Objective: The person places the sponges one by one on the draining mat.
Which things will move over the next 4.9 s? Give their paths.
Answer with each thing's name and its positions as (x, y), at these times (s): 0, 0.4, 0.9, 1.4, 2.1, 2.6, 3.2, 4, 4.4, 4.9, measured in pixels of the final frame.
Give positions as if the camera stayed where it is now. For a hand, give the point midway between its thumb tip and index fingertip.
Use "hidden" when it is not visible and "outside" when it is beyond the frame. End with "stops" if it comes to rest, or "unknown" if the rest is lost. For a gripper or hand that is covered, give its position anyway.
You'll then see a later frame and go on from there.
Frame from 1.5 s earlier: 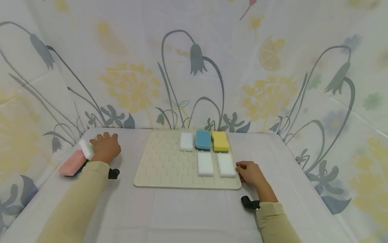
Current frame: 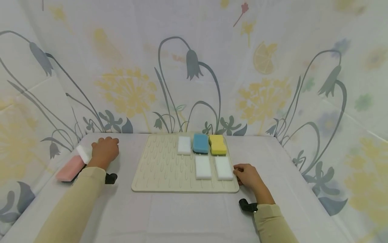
dark green sponge: hidden (115, 134) (123, 137) (131, 140) (141, 143) (149, 146) (158, 151) (168, 156) (173, 159) (180, 161)
left hand: (120, 144) (125, 142) (132, 144) (140, 147) (149, 153) (156, 157) (165, 162) (176, 168) (180, 170) (186, 173)

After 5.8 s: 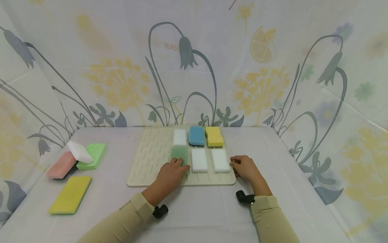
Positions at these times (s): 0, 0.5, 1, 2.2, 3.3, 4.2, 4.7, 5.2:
left hand: (187, 168) (188, 169) (189, 168) (173, 164) (143, 162) (119, 157) (107, 156) (100, 155)

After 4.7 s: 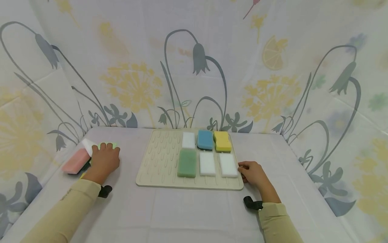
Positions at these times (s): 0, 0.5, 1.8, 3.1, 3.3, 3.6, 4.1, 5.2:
white sponge: (90, 146) (90, 146) (91, 146) (111, 140) (115, 139) (121, 139) (133, 139) (148, 139)
left hand: (119, 155) (112, 153) (109, 154) (125, 149) (128, 149) (134, 149) (143, 148) (158, 148)

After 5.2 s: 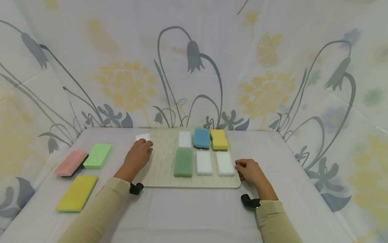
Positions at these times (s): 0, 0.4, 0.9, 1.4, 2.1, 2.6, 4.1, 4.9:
white sponge: (142, 139) (149, 139) (155, 138) (160, 136) (167, 136) (169, 137) stops
left hand: (154, 148) (159, 147) (165, 145) (168, 145) (174, 145) (175, 145) (177, 146) (171, 146)

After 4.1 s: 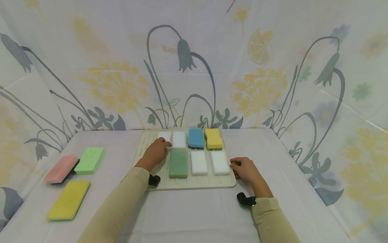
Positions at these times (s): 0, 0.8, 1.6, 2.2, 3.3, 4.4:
left hand: (171, 147) (166, 147) (152, 148) (136, 149) (106, 152) (98, 158)

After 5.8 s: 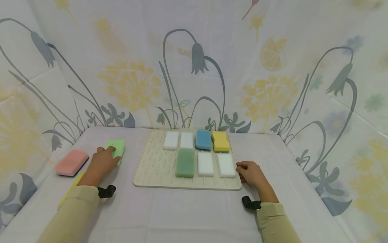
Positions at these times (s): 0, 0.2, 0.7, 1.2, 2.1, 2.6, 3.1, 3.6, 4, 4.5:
light green sponge: (114, 151) (118, 151) (126, 151) (136, 152) (153, 156) (161, 159) (166, 159) stops
left hand: (119, 152) (122, 153) (132, 153) (141, 155) (158, 158) (166, 161) (171, 161) stops

